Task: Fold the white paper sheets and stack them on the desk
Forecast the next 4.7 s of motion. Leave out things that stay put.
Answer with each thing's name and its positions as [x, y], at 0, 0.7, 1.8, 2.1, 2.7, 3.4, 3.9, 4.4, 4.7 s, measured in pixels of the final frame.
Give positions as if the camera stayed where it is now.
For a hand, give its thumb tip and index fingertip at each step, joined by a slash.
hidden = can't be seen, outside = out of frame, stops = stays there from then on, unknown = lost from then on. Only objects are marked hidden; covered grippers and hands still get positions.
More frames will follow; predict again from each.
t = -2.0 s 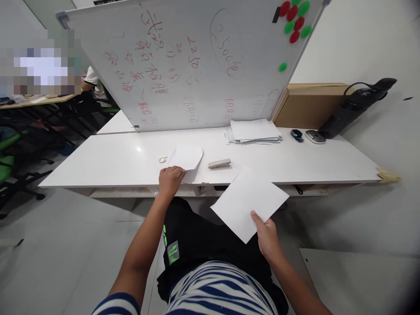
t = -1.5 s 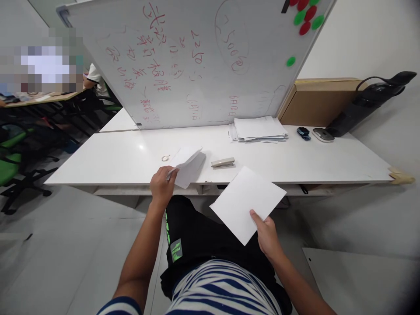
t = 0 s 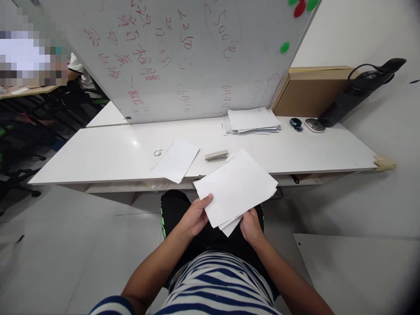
bundle of blank white paper sheets: [236, 190] [219, 160] [215, 156] [217, 159] [218, 161] [221, 163] [272, 179] [255, 177] [248, 181]
left hand: [213, 195]/[219, 193] [202, 159]/[199, 158] [198, 162]/[200, 156] [198, 161]/[200, 156] [204, 159]/[205, 157] [209, 159]/[206, 164] [219, 153]/[218, 146] [217, 160]/[220, 155] [219, 159]/[222, 155]
right hand: [236, 202]/[233, 195] [239, 158]/[239, 148] [234, 154]/[246, 141] [233, 153]/[234, 145] [232, 157]/[232, 152] [239, 160]/[237, 156] [286, 186]/[286, 185] [269, 180]/[268, 180] [262, 183]/[261, 183]

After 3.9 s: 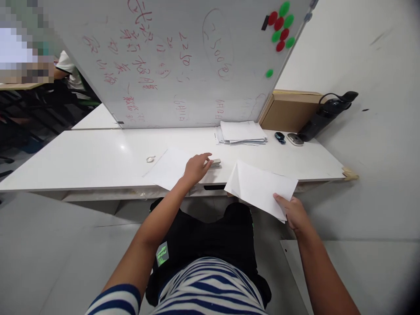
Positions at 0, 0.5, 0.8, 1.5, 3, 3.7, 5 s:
bundle of blank white paper sheets: [261, 188] [245, 186] [239, 190] [236, 191] stops
left hand: [212, 163]/[212, 156] [211, 169]/[213, 164] [212, 168]/[215, 164] [223, 154]/[220, 154] [222, 157]/[217, 150] [222, 158]/[217, 151] unknown
right hand: [273, 194]/[273, 194] [258, 189]/[257, 189] [252, 191]/[251, 191] [249, 194]/[249, 194] [250, 194]/[249, 195] [249, 196]/[248, 196] [244, 195]/[247, 196]

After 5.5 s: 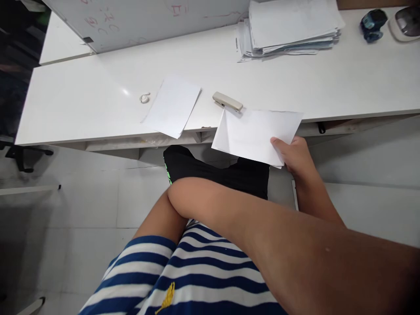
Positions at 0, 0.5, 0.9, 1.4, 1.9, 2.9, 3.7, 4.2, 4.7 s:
bundle of blank white paper sheets: [256, 136] [259, 138] [262, 140] [266, 143] [269, 139] [271, 140] [307, 120] outside [305, 1]
beige stapler: [228, 101] [228, 101] [231, 103] [234, 104] [236, 105] [232, 104] [232, 105] [233, 104] [233, 101]

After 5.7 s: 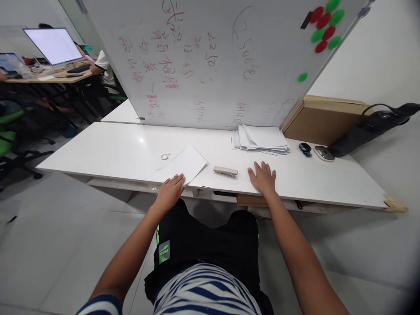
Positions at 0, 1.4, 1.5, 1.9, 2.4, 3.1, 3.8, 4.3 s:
bundle of white printed paper sheets: [184, 166] [223, 194] [223, 194] [227, 193] [249, 175] [217, 194] [190, 193] [187, 191]
left hand: [184, 185]/[186, 178] [197, 197]/[203, 196] [195, 196]/[202, 195] [193, 185]/[190, 173] [183, 187]/[187, 184] [176, 199]/[180, 197] [171, 207]/[171, 206] [172, 207]/[163, 200]
right hand: [250, 168]/[255, 162] [238, 193]/[239, 176] [241, 195]/[237, 181] [250, 201]/[246, 206] [262, 204]/[261, 191] [236, 204]/[232, 193] [213, 198]/[217, 189] [207, 196]/[210, 188]

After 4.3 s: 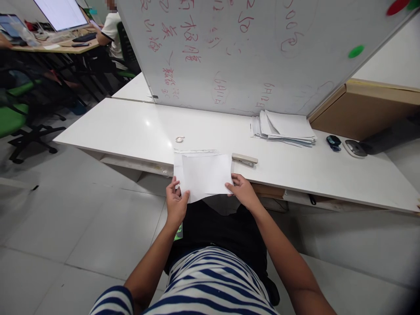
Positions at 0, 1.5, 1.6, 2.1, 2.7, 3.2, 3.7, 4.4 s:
bundle of white printed paper sheets: [205, 176] [241, 199] [245, 199] [254, 204] [268, 200] [269, 198] [267, 203] [263, 207]
white sheet with printed table: hidden hidden hidden [210, 162] [211, 154] [209, 141] [232, 172] [231, 196]
left hand: [189, 190]/[180, 183] [214, 199]/[212, 187] [219, 200]/[215, 189] [237, 202]/[236, 190] [222, 174]/[219, 169] [205, 144]/[205, 142] [204, 160]/[203, 159] [208, 190]/[203, 190]
right hand: [226, 183]/[228, 175] [260, 215]/[257, 208] [263, 217]/[259, 212] [271, 214]/[265, 208] [280, 215]/[278, 208] [281, 212]/[279, 206] [269, 211]/[268, 205] [267, 212]/[265, 207]

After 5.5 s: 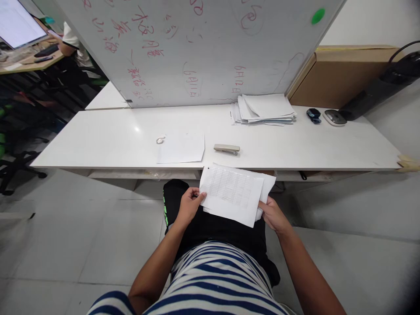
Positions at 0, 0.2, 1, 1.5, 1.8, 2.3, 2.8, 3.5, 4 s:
bundle of white printed paper sheets: [238, 194] [234, 193] [231, 192] [228, 192] [230, 177] [211, 145] [203, 146] [207, 143] [211, 152]
white sheet with printed table: [231, 193] [229, 192] [228, 191] [228, 192] [230, 177] [210, 145] [202, 146] [206, 143] [211, 152]
left hand: [205, 193]/[201, 193] [205, 193]/[200, 193] [206, 194]/[207, 191] [207, 199]/[207, 201] [203, 189]/[203, 188] [188, 154]/[187, 150] [181, 145]/[182, 141] [191, 139]/[192, 133] [194, 143]/[194, 139]
right hand: [253, 198]/[250, 192] [250, 199]/[247, 191] [249, 194]/[244, 188] [248, 189]/[241, 186] [249, 183]/[247, 179] [234, 151]/[231, 148] [224, 150]/[222, 145] [223, 142]/[223, 139] [231, 139]/[234, 126]

